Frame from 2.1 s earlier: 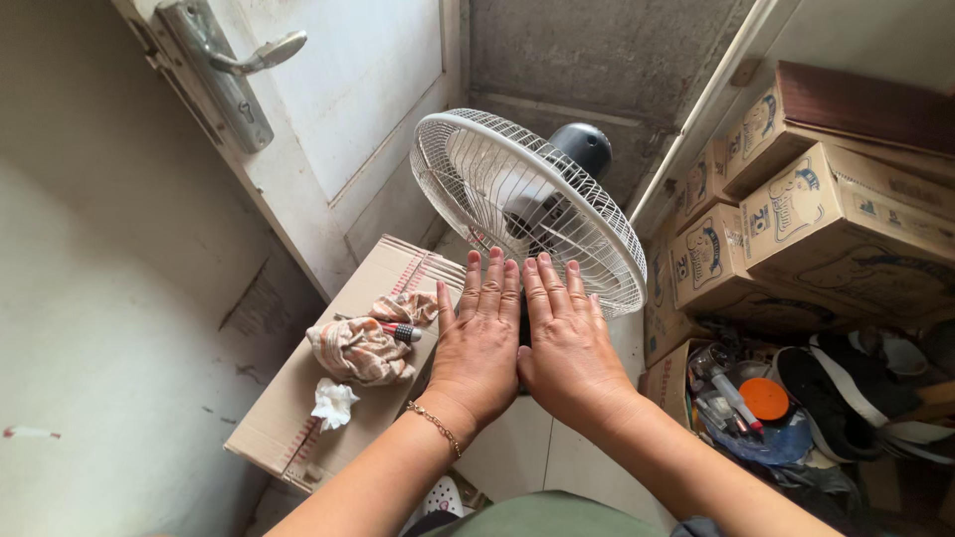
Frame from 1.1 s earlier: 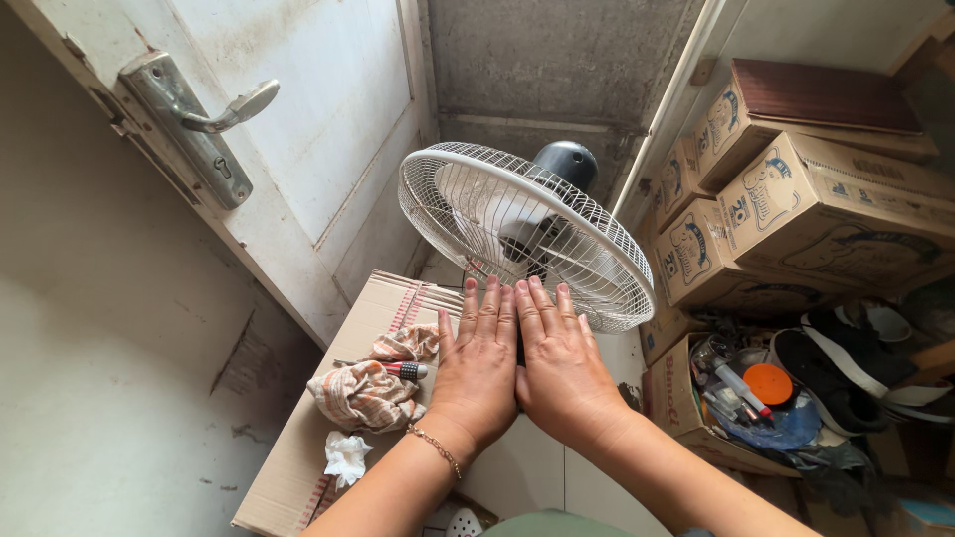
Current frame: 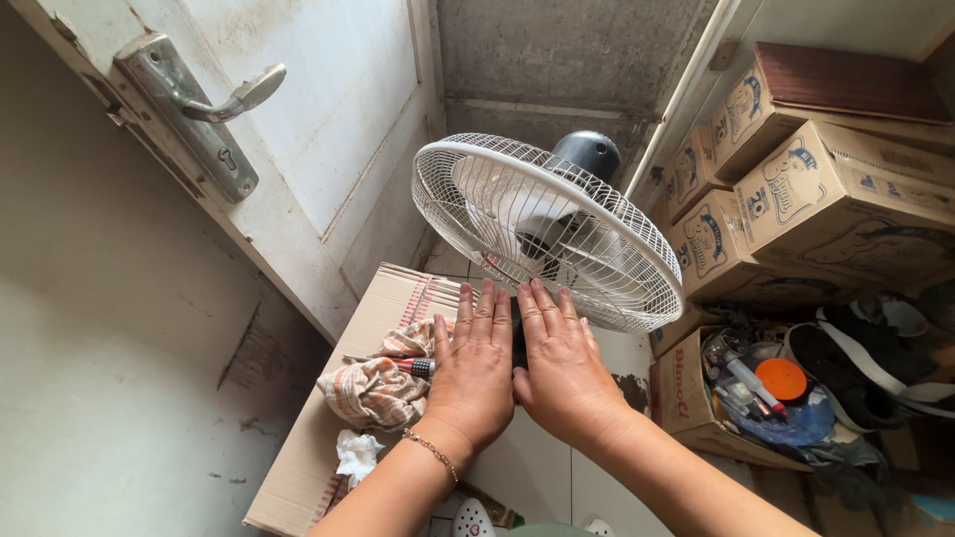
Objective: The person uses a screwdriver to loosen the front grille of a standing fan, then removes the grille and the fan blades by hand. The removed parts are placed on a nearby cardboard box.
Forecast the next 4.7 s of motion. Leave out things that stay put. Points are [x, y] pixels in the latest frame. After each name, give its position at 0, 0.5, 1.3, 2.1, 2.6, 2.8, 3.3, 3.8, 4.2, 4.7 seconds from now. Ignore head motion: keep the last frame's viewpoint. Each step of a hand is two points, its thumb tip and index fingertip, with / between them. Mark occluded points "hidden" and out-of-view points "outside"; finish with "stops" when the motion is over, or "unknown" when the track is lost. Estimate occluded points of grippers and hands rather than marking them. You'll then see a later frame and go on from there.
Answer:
red-handled screwdriver: [406, 365] [406, 365] hidden [412, 356] [411, 348] [417, 343] [497, 318] [720, 276] [700, 265] [713, 220]
standing fan with white wire grille: [546, 230] [546, 230] [546, 230] [546, 230] [546, 230] [546, 230] [546, 230] [546, 230] [554, 228] [554, 207]
left hand: [503, 369]/[498, 292] [494, 369]/[482, 289] [462, 401]/[451, 339] [409, 412]/[400, 364] [411, 399]/[409, 362] [404, 386]/[407, 361] [438, 337]/[425, 296] [517, 329]/[495, 290] [527, 327]/[498, 293] [479, 293]/[442, 266]
right hand: [521, 374]/[524, 285] [518, 366]/[524, 284] [496, 382]/[494, 307] [451, 361]/[429, 353] [444, 359]/[431, 345] [442, 361]/[439, 342] [525, 361]/[505, 333] [664, 297]/[669, 304] [649, 295]/[662, 278] [667, 237]/[680, 243]

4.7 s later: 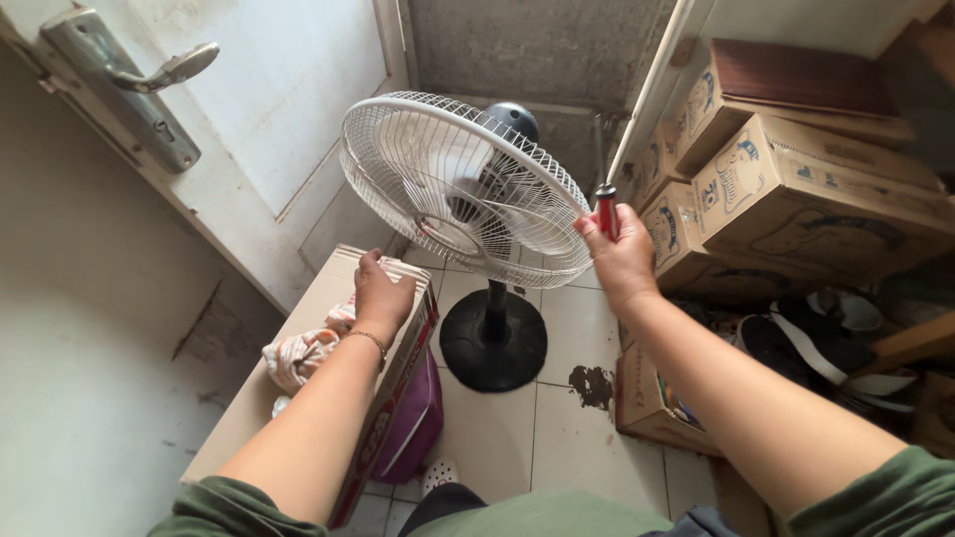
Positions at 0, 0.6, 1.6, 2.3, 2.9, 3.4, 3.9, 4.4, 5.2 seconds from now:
red-handled screwdriver: [606, 200] [637, 124] [677, 91] [688, 84] [707, 94] [682, 168] [640, 261] [639, 222] [655, 163]
standing fan with white wire grille: [470, 191] [480, 168] [507, 151] [518, 147] [522, 142] [523, 144] [511, 170] [459, 191] [485, 204]
left hand: [407, 278]/[374, 251] [349, 134]/[332, 127] [390, 55]/[381, 103] [410, 35]/[400, 84] [413, 40]/[405, 88] [403, 52]/[399, 97] [359, 101]/[376, 123] [305, 185]/[316, 198] [441, 99]/[408, 95]
right hand: [575, 220]/[590, 227] [607, 146]/[616, 151] [649, 108]/[656, 117] [660, 90]/[666, 99] [688, 105]/[683, 115] [658, 185]/[661, 181] [646, 227]/[624, 238] [626, 223]/[610, 224] [641, 175]/[624, 178]

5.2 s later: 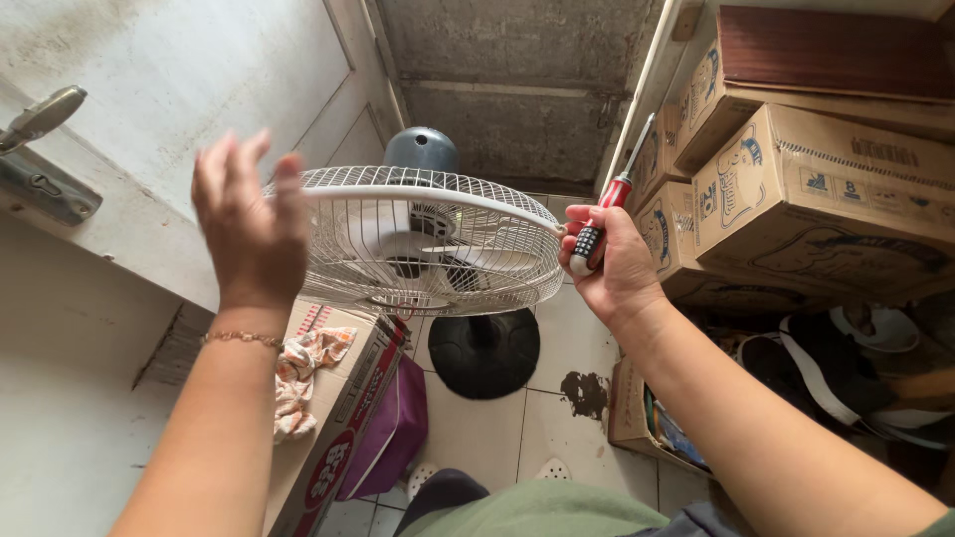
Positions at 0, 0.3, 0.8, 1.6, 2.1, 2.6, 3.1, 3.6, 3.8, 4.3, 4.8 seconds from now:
red-handled screwdriver: [613, 195] [612, 200] [617, 250] [556, 221] [545, 241] [531, 266] [462, 313] [370, 364] [350, 384] [363, 344] [368, 334]
standing fan with white wire grille: [418, 239] [390, 229] [355, 224] [388, 230] [387, 246] [384, 248] [374, 252] [365, 238] [369, 240] [368, 227] [369, 229]
left hand: [293, 157]/[272, 139] [525, 256]/[523, 213] [533, 266]/[524, 236] [589, 289]/[582, 269] [570, 285]/[577, 275] [538, 311]/[562, 288] [431, 350]/[508, 332] [381, 335]/[442, 330] [381, 333]/[432, 323] [383, 324]/[426, 322] [378, 319]/[425, 311]
right hand: [596, 211]/[577, 213] [601, 208]/[583, 218] [611, 280]/[620, 234] [542, 196]/[569, 141] [518, 221]/[533, 164] [515, 254]/[507, 200] [444, 299]/[433, 243] [366, 338]/[305, 323] [333, 348]/[257, 361] [326, 326]/[325, 276] [352, 299]/[326, 270]

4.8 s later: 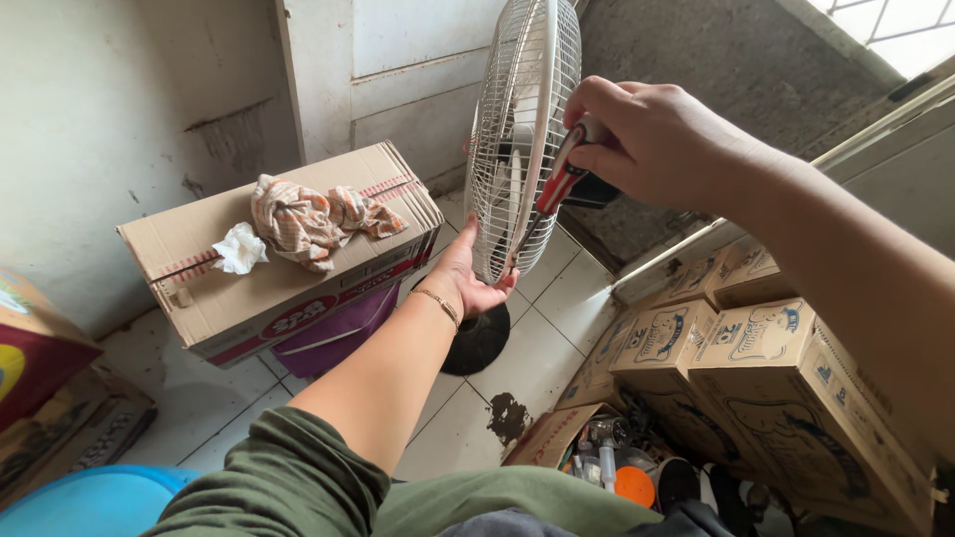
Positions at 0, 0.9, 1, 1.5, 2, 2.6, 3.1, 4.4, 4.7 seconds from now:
red-handled screwdriver: [555, 191] [534, 206] [535, 205] [532, 199] [518, 205] [513, 204] [526, 204] [515, 194] [520, 196]
left hand: [474, 211]/[495, 239] [478, 215]/[491, 253] [477, 213]/[495, 248] [504, 286]/[518, 278] [497, 283]/[503, 282] [502, 282]/[506, 280] stops
right hand: [576, 158]/[577, 125] [528, 179]/[561, 145] [527, 176]/[572, 142] [525, 155]/[537, 138] [544, 162]/[512, 147] [515, 163]/[516, 140] [526, 176]/[520, 149] [504, 167]/[524, 123] [534, 171]/[517, 138]

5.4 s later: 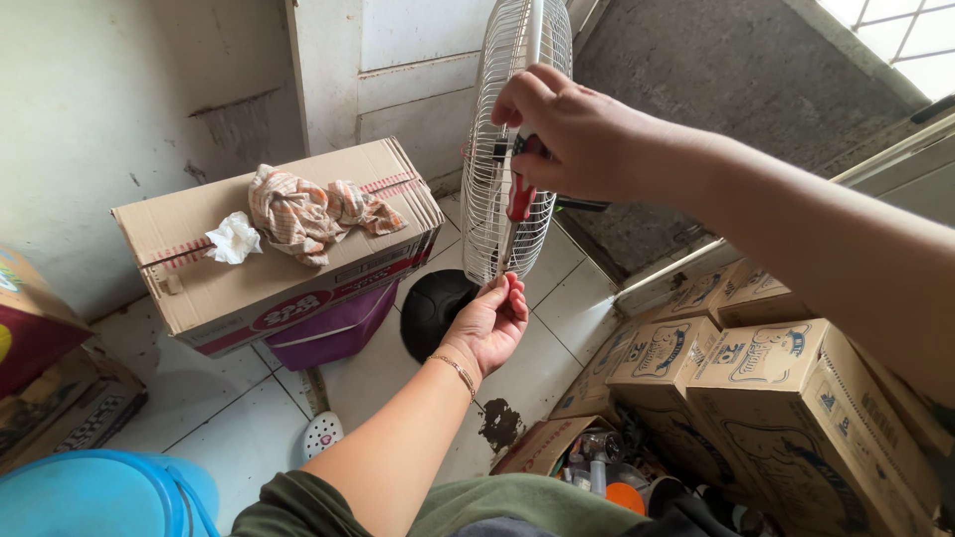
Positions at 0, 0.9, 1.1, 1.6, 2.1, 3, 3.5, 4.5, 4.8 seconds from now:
right hand: [524, 162]/[508, 117] [513, 164]/[501, 114] [521, 162]/[488, 115] [520, 157]/[511, 104] [492, 172]/[492, 118] [517, 173]/[521, 122] [521, 177]/[504, 124] [512, 163]/[520, 111] [527, 161]/[517, 127]

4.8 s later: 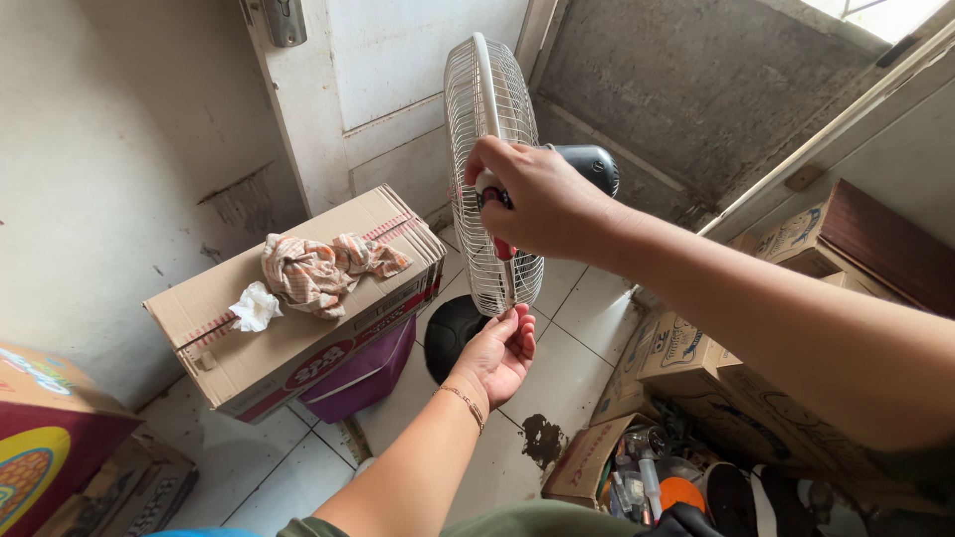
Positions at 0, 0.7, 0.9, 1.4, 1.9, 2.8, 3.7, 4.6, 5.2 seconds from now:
right hand: [492, 209]/[477, 181] [489, 228]/[479, 187] [489, 222]/[468, 186] [502, 219]/[491, 169] [484, 234]/[487, 181] [510, 221]/[495, 178] [486, 232]/[482, 190] [479, 239]/[483, 188] [479, 228]/[482, 184]

